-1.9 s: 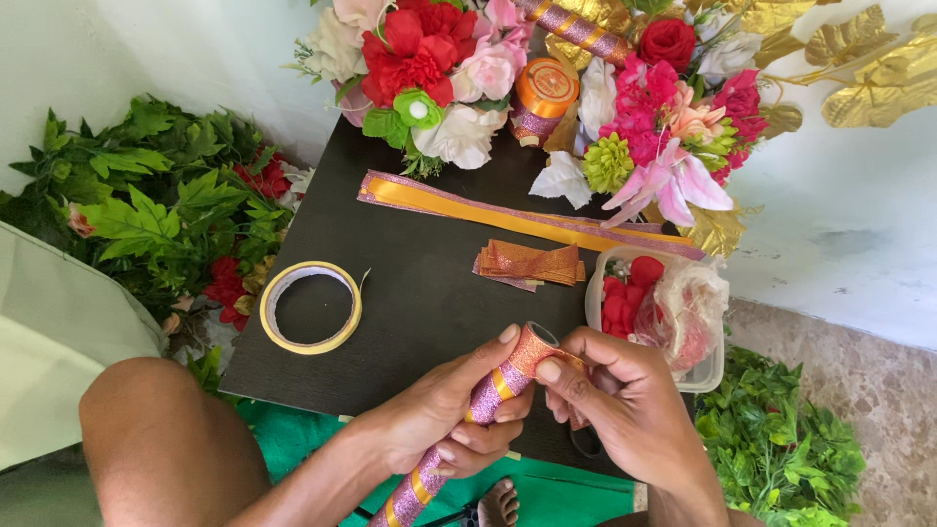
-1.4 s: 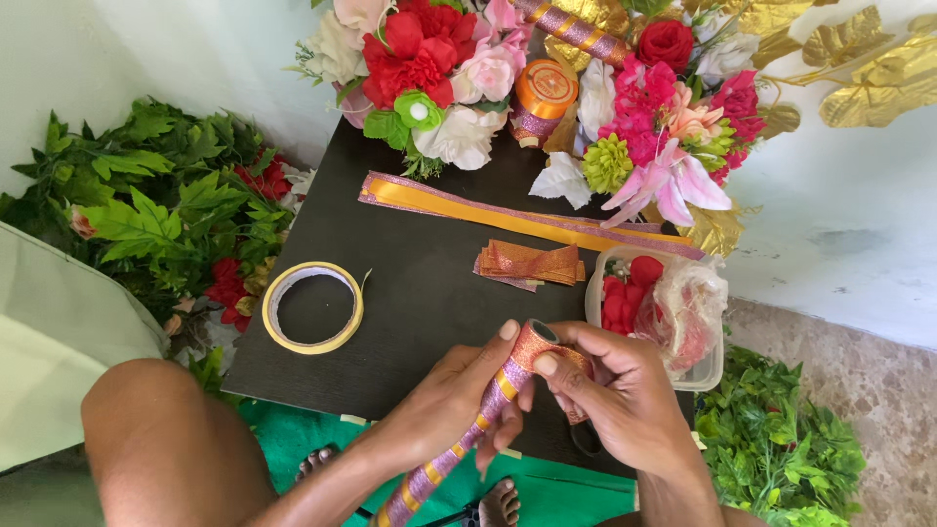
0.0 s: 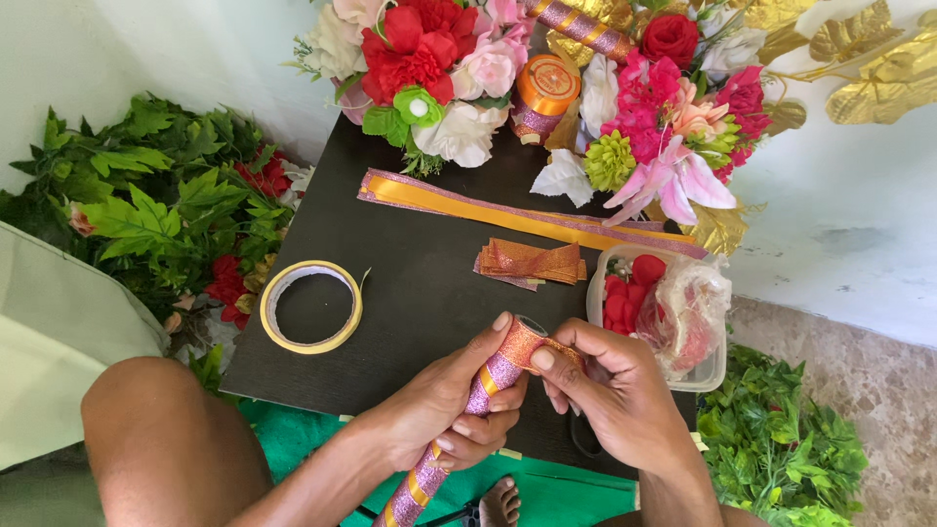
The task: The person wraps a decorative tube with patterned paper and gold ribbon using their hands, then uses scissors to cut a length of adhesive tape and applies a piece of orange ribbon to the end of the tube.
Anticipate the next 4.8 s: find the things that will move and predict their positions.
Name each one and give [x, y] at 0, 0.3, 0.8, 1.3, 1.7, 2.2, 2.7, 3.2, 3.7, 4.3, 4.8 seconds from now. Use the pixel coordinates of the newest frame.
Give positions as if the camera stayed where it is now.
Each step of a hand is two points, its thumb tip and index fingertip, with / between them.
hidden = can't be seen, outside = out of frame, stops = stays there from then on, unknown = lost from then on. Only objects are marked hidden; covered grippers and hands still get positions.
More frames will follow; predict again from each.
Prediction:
left hand: [506, 311]/[491, 403] [508, 315]/[492, 409] [517, 322]/[521, 409] [512, 316]/[496, 398] [503, 307]/[491, 393] [504, 309]/[489, 396] [508, 315]/[491, 401] [515, 320]/[505, 394] [510, 314]/[490, 387] [515, 313]/[494, 393] [512, 316]/[492, 399]
right hand: [538, 355]/[555, 388] [537, 359]/[545, 379] [537, 357]/[522, 352] [531, 355]/[554, 388] [533, 352]/[538, 382] [530, 354]/[543, 387] [529, 359]/[509, 338] [525, 352]/[514, 356] [530, 352]/[542, 380] [532, 348]/[551, 381] [528, 356]/[516, 354]

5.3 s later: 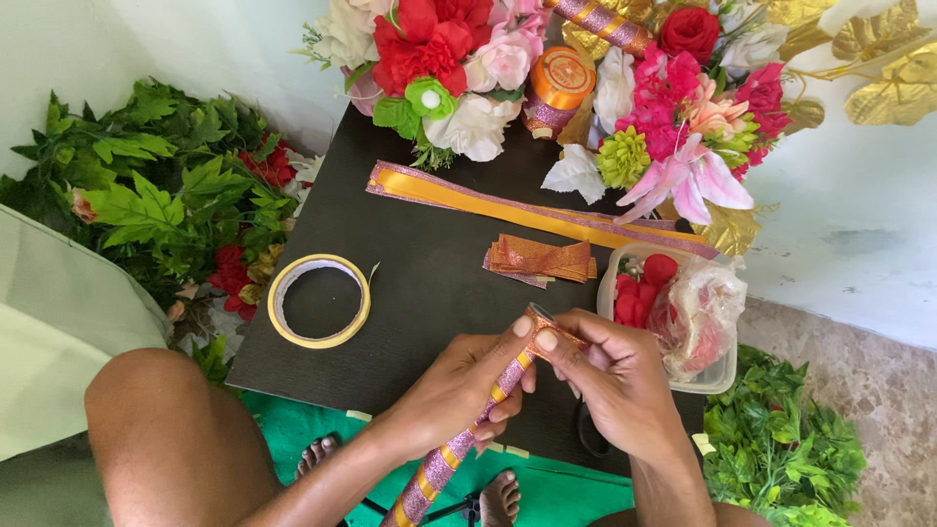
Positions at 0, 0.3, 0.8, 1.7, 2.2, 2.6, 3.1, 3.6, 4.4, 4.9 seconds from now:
left hand: [532, 319]/[520, 391] [523, 314]/[508, 386] [523, 309]/[506, 388] [528, 315]/[509, 400] [529, 316]/[513, 390] [520, 308]/[505, 387] stops
right hand: [542, 340]/[529, 344] [538, 343]/[559, 375] [550, 343]/[560, 374] [549, 354]/[529, 328] [541, 347]/[532, 338] [548, 345]/[560, 376] [546, 344]/[561, 378] [547, 353]/[527, 351] [540, 349]/[556, 374] [543, 345]/[550, 369]

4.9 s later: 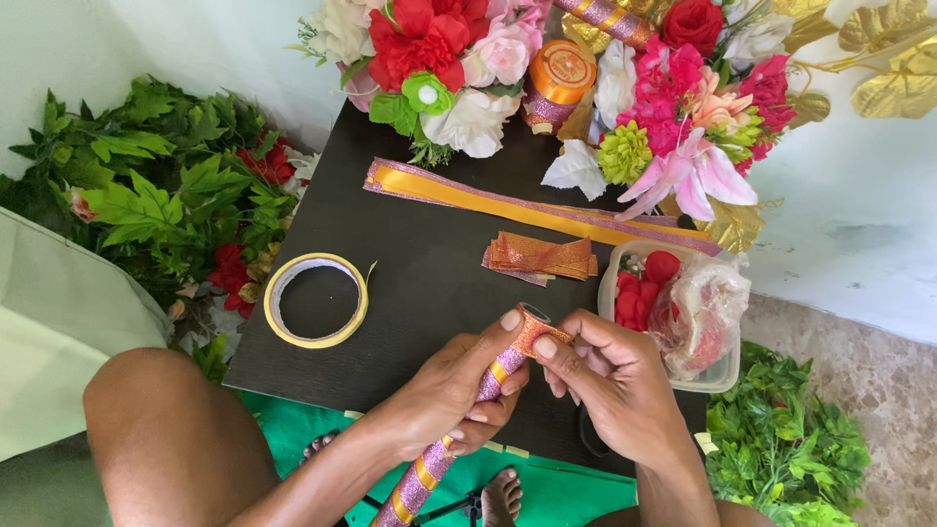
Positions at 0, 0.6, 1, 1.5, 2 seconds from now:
left hand: [523, 308]/[499, 389] [522, 315]/[499, 395] [524, 318]/[525, 394] [518, 314]/[504, 389] [516, 308]/[502, 387]
right hand: [542, 344]/[550, 369] [540, 351]/[543, 357] [542, 348]/[525, 343] [533, 345]/[549, 369] [541, 343]/[553, 368]

